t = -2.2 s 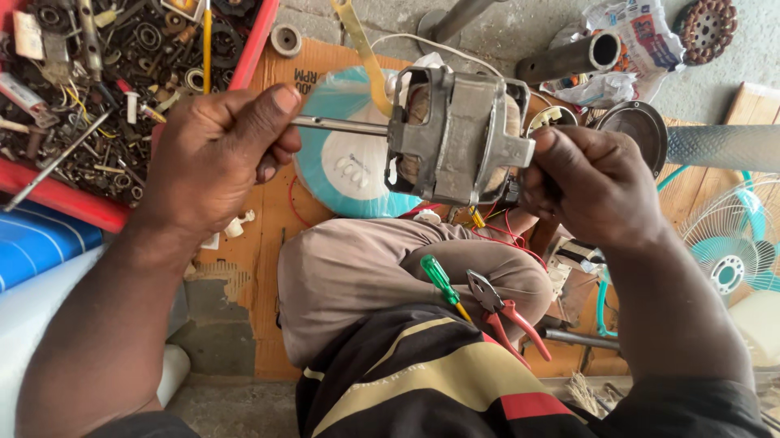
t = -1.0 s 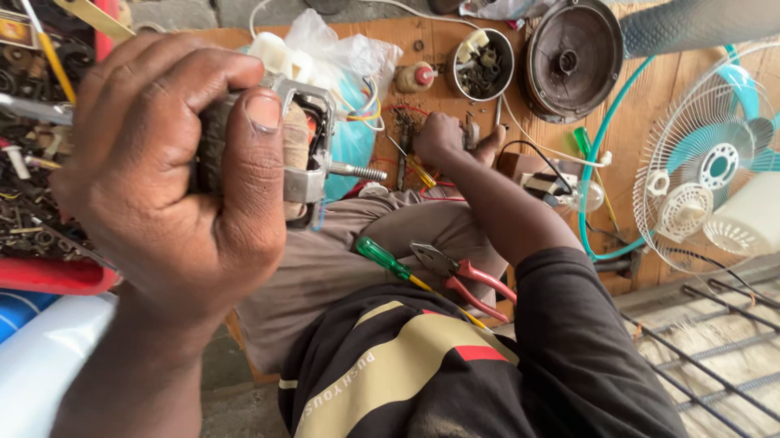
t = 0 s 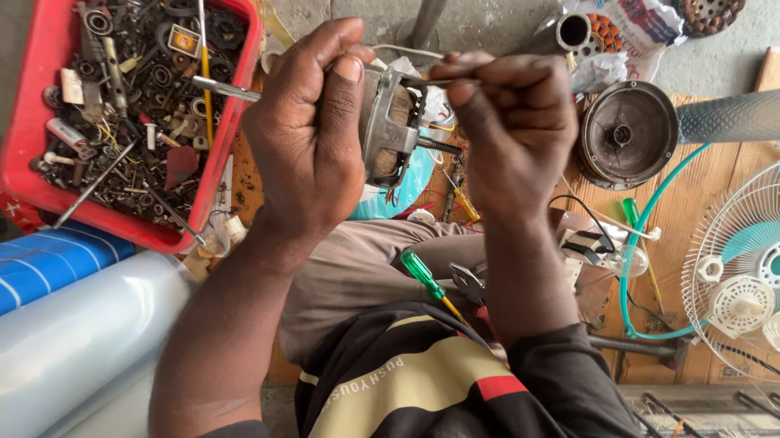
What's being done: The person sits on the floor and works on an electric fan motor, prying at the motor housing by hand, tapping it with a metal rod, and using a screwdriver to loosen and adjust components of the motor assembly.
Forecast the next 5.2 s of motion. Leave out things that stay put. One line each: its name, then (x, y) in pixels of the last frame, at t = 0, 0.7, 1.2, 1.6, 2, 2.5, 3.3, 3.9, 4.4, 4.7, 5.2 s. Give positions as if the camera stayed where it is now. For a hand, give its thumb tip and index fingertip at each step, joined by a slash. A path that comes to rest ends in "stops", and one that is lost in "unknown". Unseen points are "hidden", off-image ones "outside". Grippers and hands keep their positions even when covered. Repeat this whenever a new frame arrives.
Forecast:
metal electric fan motor: (375, 124) (375, 111) (344, 123) (339, 115) (344, 115) (345, 119) (358, 124) (363, 128) (358, 125) (356, 125) (352, 126)
long thin metal bolt: (436, 83) (407, 52) (379, 83) (375, 75) (365, 67) (358, 68) (371, 88) (375, 91) (368, 89) (361, 86) (354, 87)
left hand: (350, 62)/(351, 34) (335, 56)/(341, 33) (309, 59)/(322, 34) (311, 47)/(328, 25) (312, 41)/(330, 22) (321, 47)/(336, 28) (320, 76)/(329, 51) (322, 81)/(330, 55) (316, 79)/(327, 56) (315, 78)/(325, 57) (311, 76)/(320, 59)
right hand: (470, 88)/(495, 85) (417, 89)/(434, 87) (397, 108)/(395, 91) (391, 101)/(388, 83) (374, 88)/(376, 78) (375, 77)/(394, 63) (455, 147)/(455, 141) (449, 137)/(453, 134) (447, 138)/(447, 135) (441, 136)/(447, 135) (425, 143)/(430, 149)

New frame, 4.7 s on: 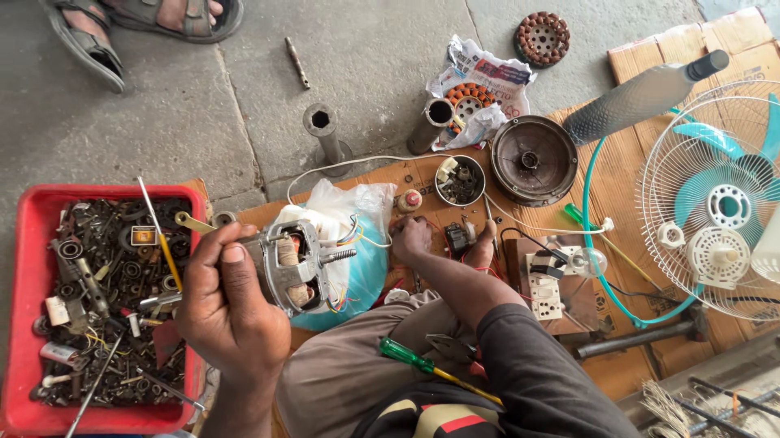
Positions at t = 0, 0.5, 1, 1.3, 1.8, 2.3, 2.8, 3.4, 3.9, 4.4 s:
metal electric fan motor: (280, 268) (278, 269) (280, 254) (278, 240) (283, 237) (289, 234) (268, 238) (291, 254) (282, 235) (280, 246)
long yellow screwdriver with green handle: (447, 377) (447, 377) (447, 377) (447, 377) (447, 377) (447, 377) (447, 377) (465, 393) (462, 385) (591, 218)
long thin metal bolt: (273, 238) (268, 241) (267, 219) hidden hidden hidden hidden hidden hidden hidden
long thin metal bolt: hidden hidden (416, 221) (349, 246) (335, 231) (327, 243) hidden hidden hidden hidden
left hand: (233, 250)/(237, 231) (230, 250)/(234, 233) (222, 242)/(232, 227) (207, 224)/(230, 231) (210, 223)/(230, 224) (216, 215)/(237, 227) (202, 235)/(217, 232) (346, 270)/(280, 237) (354, 244)/(259, 192) (364, 268)/(268, 209)
right hand: (386, 220)/(392, 216) (374, 233)/(381, 235) (419, 232)/(426, 219) (361, 247)/(365, 230) (348, 238)/(354, 229) (336, 249)/(329, 240) (322, 256)/(314, 244) (408, 361)/(402, 345) (404, 336)/(396, 314) (705, 197)/(693, 175)

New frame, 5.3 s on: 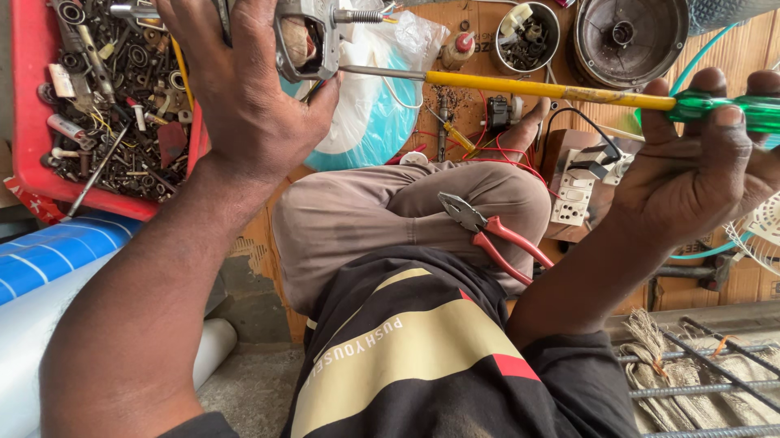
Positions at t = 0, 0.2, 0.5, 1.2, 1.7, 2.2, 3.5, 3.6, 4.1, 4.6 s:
metal electric fan motor: (286, 30) (286, 29) (285, 29) (259, 5) (260, 2) (260, 3) (280, 8) stops
long yellow screwdriver with green handle: (585, 94) (584, 94) (586, 85) (535, 68) (540, 67) (545, 67) (596, 50) (598, 53) (596, 48) (589, 51)
left hand: (322, 86)/outside (320, 85)/outside (316, 84)/outside (308, 69)/outside (308, 67)/outside (310, 63)/outside (329, 73)/outside (326, 71)/outside (324, 70)/outside (323, 65)/outside
right hand: (736, 114)/(763, 99) (732, 111)/(768, 96) (744, 116)/(762, 102) (730, 96)/(759, 61) (586, 48)/(586, 53) (569, 31)/(559, 30) (570, 35)/(589, 13) (583, 29)/(584, 27) (563, 28)/(591, 0) (547, 46)/(556, 38)

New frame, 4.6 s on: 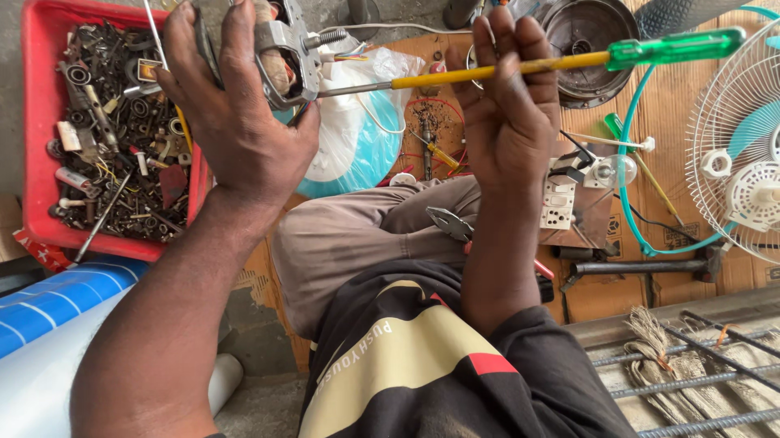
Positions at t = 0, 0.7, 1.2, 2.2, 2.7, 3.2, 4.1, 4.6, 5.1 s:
metal electric fan motor: (266, 52) (247, 52) (249, 53) (253, 53) (263, 58) (271, 77) (271, 99) (272, 103) (252, 65)
long yellow screwdriver with green handle: (542, 66) (512, 73) (513, 70) (587, 92) (642, 73) (602, 78) (551, 85) (467, 83) (512, 89)
left hand: (308, 99)/(239, 15) (291, 113)/(225, 29) (298, 108)/(231, 28) (306, 106)/(243, 27) (312, 105)/(243, 14) (295, 118)/(226, 37) (286, 127)/(242, 58) (281, 129)/(239, 62) (277, 130)/(223, 53)
right hand: (507, 65)/(514, 58) (451, 64)/(465, 61) (451, 75)/(462, 61) (520, 85)/(543, 52) outside unknown

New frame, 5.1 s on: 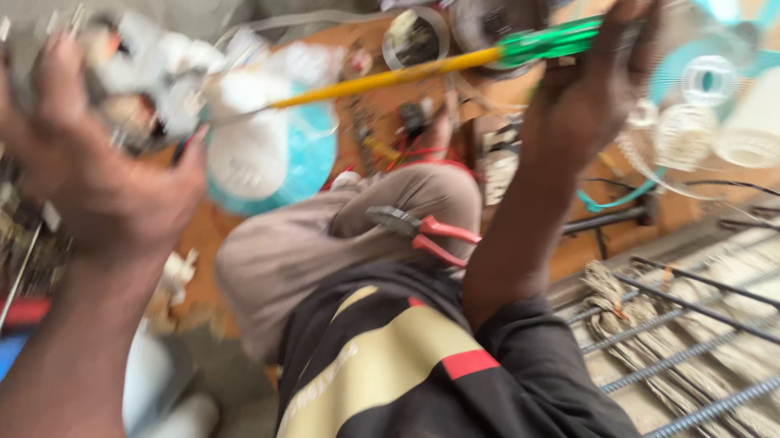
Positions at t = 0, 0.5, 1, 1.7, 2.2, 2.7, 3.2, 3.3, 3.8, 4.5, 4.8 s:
metal electric fan motor: (128, 88) (113, 85) (117, 87) (112, 84) (117, 80) stops
long yellow screwdriver with green handle: (433, 68) (414, 69) (413, 68) (411, 72) (411, 67) (405, 70) (418, 68) (416, 67) (423, 67) (419, 74) (418, 72)
left hand: (184, 153)/(79, 81) (176, 138)/(82, 78) (183, 132)/(78, 64) (172, 133)/(79, 76) (176, 130)/(80, 71) (179, 129)/(79, 70) (187, 120)/(84, 61) (187, 116)/(83, 57) (193, 123)/(88, 55) (189, 123)/(88, 58) (187, 119)/(83, 50)
right hand: (636, 33)/(651, 2) (590, 27)/outside (601, 27)/outside (566, 38)/outside (590, 30)/outside (599, 9)/outside (585, 22)/outside (596, 21)/outside (586, 27)/outside (609, 35)/outside (601, 25)/outside

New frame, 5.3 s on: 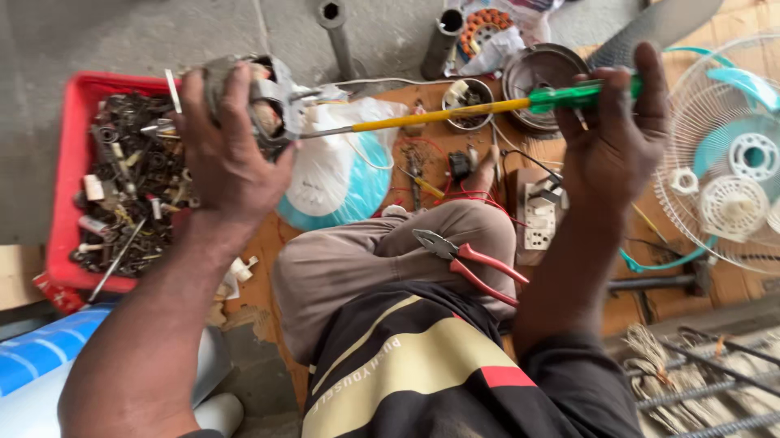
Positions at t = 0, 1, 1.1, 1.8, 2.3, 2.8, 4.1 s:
metal electric fan motor: (250, 103) (307, 77) (306, 74) (294, 82) (286, 88) (294, 84) (291, 81)
long yellow screwdriver with green handle: (475, 111) (452, 216) (450, 217) (455, 223) (509, 171) (518, 153) (498, 151)
left hand: (299, 145)/(239, 75) (334, 67)/(282, 72) (331, 67)/(285, 76) unknown
right hand: (618, 85)/(637, 59) (521, 243)/(508, 243) (513, 241)/(498, 244) (512, 254)/(500, 242) (584, 205)/(569, 199) (599, 215)/(603, 183) (567, 206)/(580, 193)

